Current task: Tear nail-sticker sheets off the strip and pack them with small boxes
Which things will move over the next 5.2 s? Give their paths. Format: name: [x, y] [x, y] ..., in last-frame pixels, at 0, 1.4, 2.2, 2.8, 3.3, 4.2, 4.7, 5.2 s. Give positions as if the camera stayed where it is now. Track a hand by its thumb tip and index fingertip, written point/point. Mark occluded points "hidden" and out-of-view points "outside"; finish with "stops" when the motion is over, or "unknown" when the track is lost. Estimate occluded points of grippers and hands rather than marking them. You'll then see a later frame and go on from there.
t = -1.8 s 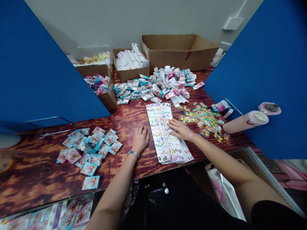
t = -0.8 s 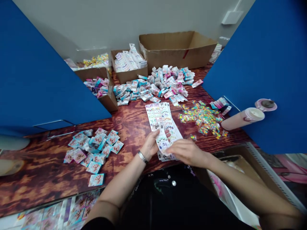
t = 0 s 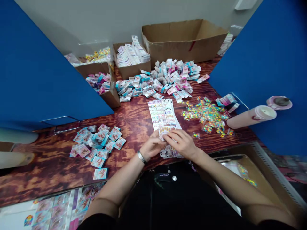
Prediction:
nail-sticker sheet: [166, 132] [194, 137] [192, 138] [193, 139] [178, 126] [164, 129] [164, 129] hidden
small blue and white box: hidden hidden [136, 101] [146, 121] [154, 123] [158, 128] stops
left hand: [167, 143]/[170, 129] [132, 97]/[123, 90] [138, 107]/[134, 101] [141, 124]/[151, 116] [153, 128]/[153, 120] [161, 134]/[158, 126] [162, 134]/[160, 125] [162, 133]/[161, 124]
right hand: [169, 142]/[163, 138] [194, 137]/[194, 138] [193, 138]/[193, 137] [194, 138]/[193, 136] [182, 127]/[179, 125] [167, 132]/[168, 132] [168, 132]/[168, 132] [168, 132]/[163, 131]

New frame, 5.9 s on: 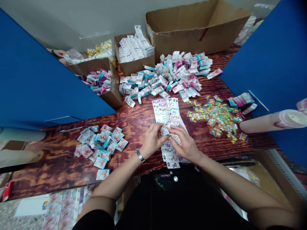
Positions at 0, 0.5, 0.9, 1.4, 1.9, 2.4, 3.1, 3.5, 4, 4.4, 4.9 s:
small blue and white box: [165, 131] [168, 135] [167, 135] [166, 134] [139, 134] [130, 133] stops
nail-sticker sheet: hidden hidden hidden hidden [164, 131] [165, 132] [164, 136] [172, 133] [166, 136] [169, 135] [200, 126]
left hand: [168, 135]/[164, 126] [170, 139]/[171, 129] [167, 137]/[169, 129] [164, 136]/[165, 122] [142, 138]/[139, 126] [162, 144]/[161, 135] [161, 134]/[168, 137] [169, 137]/[172, 135] [169, 139]/[170, 132] [172, 136]/[172, 133] [171, 140]/[171, 138]
right hand: [173, 139]/[169, 130] [172, 135]/[172, 124] [171, 133]/[169, 130] [171, 135]/[165, 128] [170, 132]/[165, 124] [166, 131]/[164, 124] [170, 146]/[167, 147] [177, 128]/[172, 127] [170, 140]/[163, 138] [174, 135]/[173, 134] [201, 125]/[200, 125]

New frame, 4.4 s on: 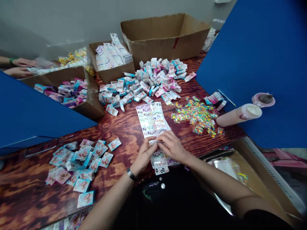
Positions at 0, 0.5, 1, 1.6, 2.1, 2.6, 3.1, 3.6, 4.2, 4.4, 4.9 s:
nail-sticker sheet: [154, 141] [184, 126] [182, 127] [183, 136] [173, 130] [147, 131] [148, 135] hidden hidden hidden hidden
small blue and white box: [112, 111] [112, 111] [112, 111] [112, 113] [132, 127] [140, 136] [144, 139] [146, 140] [147, 142] [149, 142] [149, 142]
left hand: [156, 143]/[157, 138] [156, 147]/[157, 143] [158, 148]/[159, 145] [111, 115]/[113, 107] [131, 131]/[131, 125] [142, 141]/[142, 131] [146, 142]/[146, 132] [151, 143]/[148, 135] [154, 145]/[151, 132] [154, 145]/[153, 134] [153, 144]/[152, 135]
right hand: [159, 141]/[158, 140] [184, 126]/[184, 126] [187, 131]/[181, 132] [185, 137]/[183, 135] [172, 133]/[170, 128] [156, 130]/[149, 130] [154, 137]/[147, 137] [155, 141]/[149, 139] [157, 142]/[148, 139] [155, 138]/[151, 130] [153, 137]/[154, 130]

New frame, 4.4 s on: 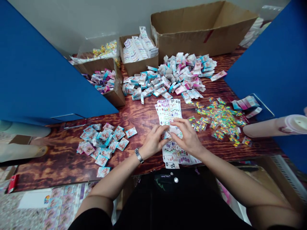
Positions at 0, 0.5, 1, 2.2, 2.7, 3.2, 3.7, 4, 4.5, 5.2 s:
small blue and white box: [167, 134] [168, 134] [167, 135] [152, 135] [122, 120] stops
nail-sticker sheet: hidden hidden hidden [168, 132] [168, 131] [168, 138] [171, 134] [167, 133] [170, 139] [188, 120]
left hand: [170, 139]/[170, 128] [168, 138]/[170, 129] [167, 138]/[165, 123] [152, 137]/[150, 122] [163, 141]/[162, 129] [170, 129]/[172, 129] [173, 136]/[174, 137] [170, 141]/[174, 134] [171, 142]/[174, 141] [161, 128]/[163, 122]
right hand: [172, 132]/[170, 124] [171, 131]/[172, 125] [170, 138]/[168, 128] [172, 134]/[168, 123] [176, 128]/[172, 121] [181, 151]/[172, 149] [178, 132]/[172, 127] [171, 140]/[165, 137] [177, 135]/[173, 134] [192, 121]/[188, 120]

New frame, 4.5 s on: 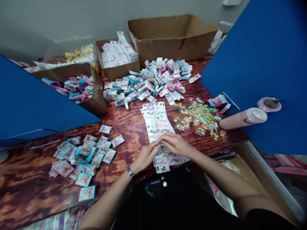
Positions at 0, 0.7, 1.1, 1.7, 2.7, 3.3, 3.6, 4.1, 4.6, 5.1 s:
nail-sticker sheet: [158, 143] [174, 121] [177, 120] [165, 129] [151, 134] hidden hidden hidden hidden hidden
small blue and white box: [127, 103] [127, 103] [126, 102] hidden [144, 138] [147, 140] [146, 140] [149, 142] stops
left hand: [159, 146]/[163, 144] [148, 133]/[150, 127] [127, 108]/[130, 108] unknown
right hand: [164, 139]/[161, 138] [178, 121]/[174, 121] [177, 121]/[176, 121] [166, 131]/[166, 130] [160, 134]/[153, 133] [155, 140]/[152, 141] [156, 144]/[146, 141] [155, 140]/[153, 130] [152, 138]/[153, 132] [152, 139]/[151, 135]

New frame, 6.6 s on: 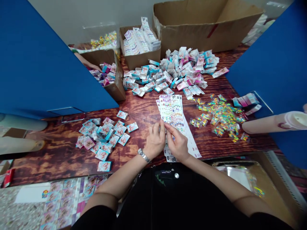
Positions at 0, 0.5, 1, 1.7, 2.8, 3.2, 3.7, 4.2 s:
small blue and white box: [165, 130] [154, 131] [131, 113] stops
nail-sticker sheet: hidden [168, 125] [168, 126] [177, 129] [180, 134] [200, 133] [199, 135] [197, 136]
left hand: [163, 133]/[163, 120] [153, 133]/[152, 119] [158, 134]/[158, 125] [172, 128]/[175, 131] [176, 137]/[178, 135] [175, 138]/[176, 134] stops
right hand: [168, 133]/[165, 125] [163, 135]/[157, 126] [177, 126]/[174, 118] [184, 127]/[179, 124] [184, 131]/[183, 131] [200, 130]/[202, 132] [199, 132]/[201, 134] [200, 135]/[197, 134]

